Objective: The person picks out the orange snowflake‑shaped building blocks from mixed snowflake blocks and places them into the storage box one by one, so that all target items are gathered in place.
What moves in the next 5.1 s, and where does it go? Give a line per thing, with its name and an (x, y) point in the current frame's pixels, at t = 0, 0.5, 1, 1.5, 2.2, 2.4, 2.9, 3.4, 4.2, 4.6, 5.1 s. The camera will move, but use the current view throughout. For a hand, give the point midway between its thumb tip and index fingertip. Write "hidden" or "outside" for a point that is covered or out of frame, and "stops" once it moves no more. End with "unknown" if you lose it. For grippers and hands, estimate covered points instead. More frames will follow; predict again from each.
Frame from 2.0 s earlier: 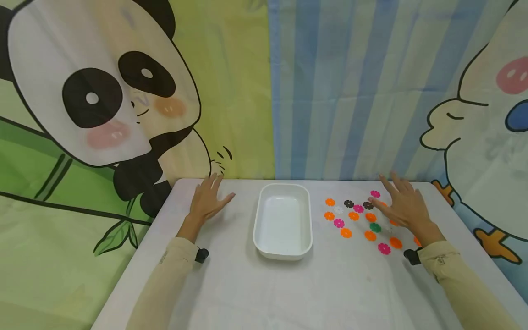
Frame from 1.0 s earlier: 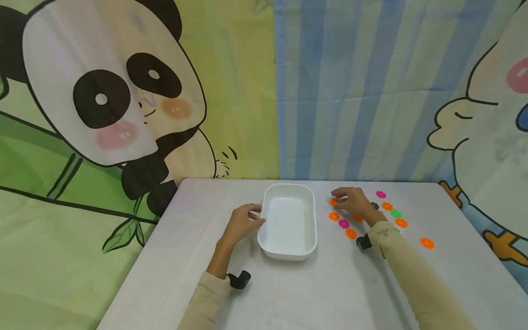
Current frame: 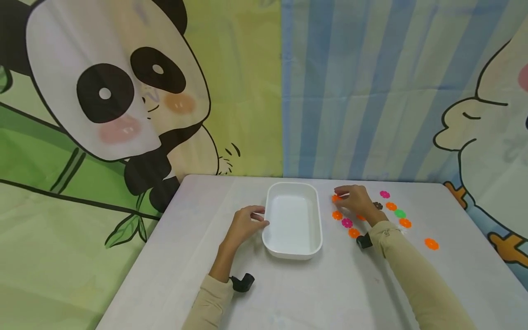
orange snowflake block: (336, 198) (307, 178) (275, 183) (273, 199) (273, 202) (272, 202) (273, 210) stops
right hand: (333, 197) (306, 178) (276, 181) (274, 196) (275, 201) (274, 199) (307, 171) (381, 196) (392, 207) stops

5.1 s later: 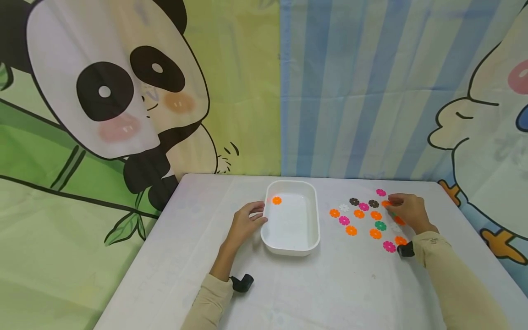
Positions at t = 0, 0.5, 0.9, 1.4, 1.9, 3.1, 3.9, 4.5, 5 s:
white plastic storage box: (290, 217) (290, 217) (290, 217) (290, 217) (290, 217) (282, 231) (277, 238) (281, 239) (282, 239)
orange snowflake block: (386, 204) (381, 193) (359, 167) (339, 187) hidden (297, 188) (297, 190) (299, 191) (301, 190)
left hand: (263, 212) (263, 212) (263, 212) (263, 212) (262, 212) (253, 228) (247, 235) (252, 235) (253, 227)
right hand: (388, 205) (382, 193) (364, 166) (367, 168) (343, 177) (296, 190) stops

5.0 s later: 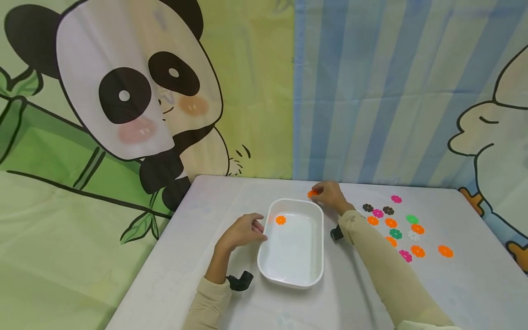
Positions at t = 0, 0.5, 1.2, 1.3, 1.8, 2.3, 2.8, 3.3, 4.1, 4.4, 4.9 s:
white plastic storage box: (292, 243) (294, 240) (295, 235) (294, 234) (300, 221) (308, 222) (308, 214) stops
orange snowflake block: (313, 194) (320, 181) (319, 172) (317, 173) (314, 175) (313, 176) (313, 171) (300, 167) (292, 189) (291, 196) (292, 207)
left hand: (263, 230) (264, 226) (266, 218) (265, 216) (271, 209) (278, 217) (279, 209) stops
right hand: (310, 194) (318, 183) (320, 174) (318, 175) (314, 178) (314, 178) (314, 173) (300, 168) (291, 191) (291, 198) (291, 207)

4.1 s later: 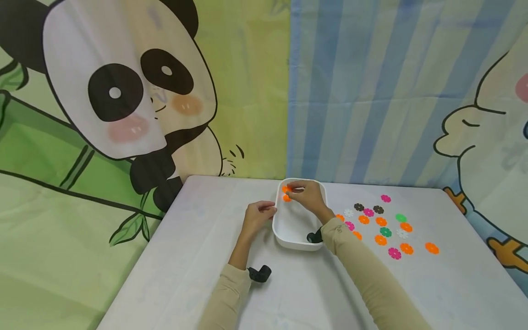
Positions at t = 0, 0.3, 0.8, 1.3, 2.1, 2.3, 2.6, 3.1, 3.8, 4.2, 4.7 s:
orange snowflake block: (286, 189) (285, 196) (286, 207) stops
right hand: (285, 191) (285, 198) (285, 206) (284, 207) (306, 171) (338, 172) (379, 192) (380, 220) (379, 222) (378, 223) (374, 214)

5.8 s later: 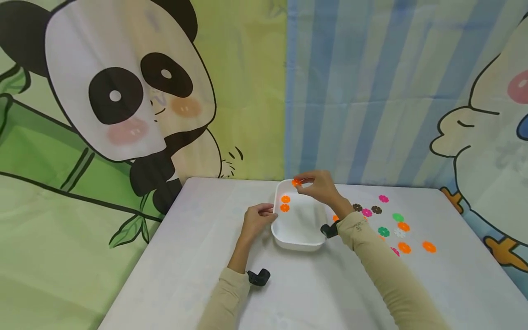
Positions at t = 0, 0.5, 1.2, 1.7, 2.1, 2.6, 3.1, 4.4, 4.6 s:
orange snowflake block: (297, 182) (283, 195) (283, 215) stops
right hand: (294, 184) (281, 196) (281, 217) (281, 219) (280, 218) (280, 216) (285, 191) (403, 227) (404, 229)

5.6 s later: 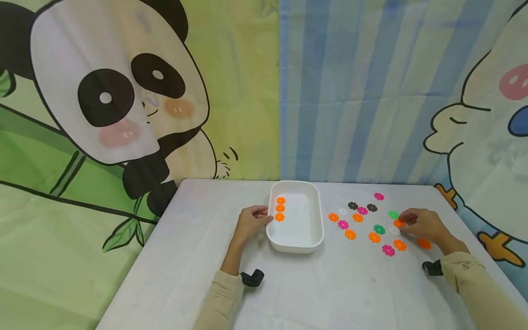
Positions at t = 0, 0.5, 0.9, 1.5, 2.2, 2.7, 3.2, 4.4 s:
orange snowflake block: (398, 223) (377, 203) (339, 195) (294, 203) (277, 223) stops
right hand: (399, 226) (378, 205) (338, 198) (293, 205) (277, 224) (276, 227) (278, 221) (404, 233)

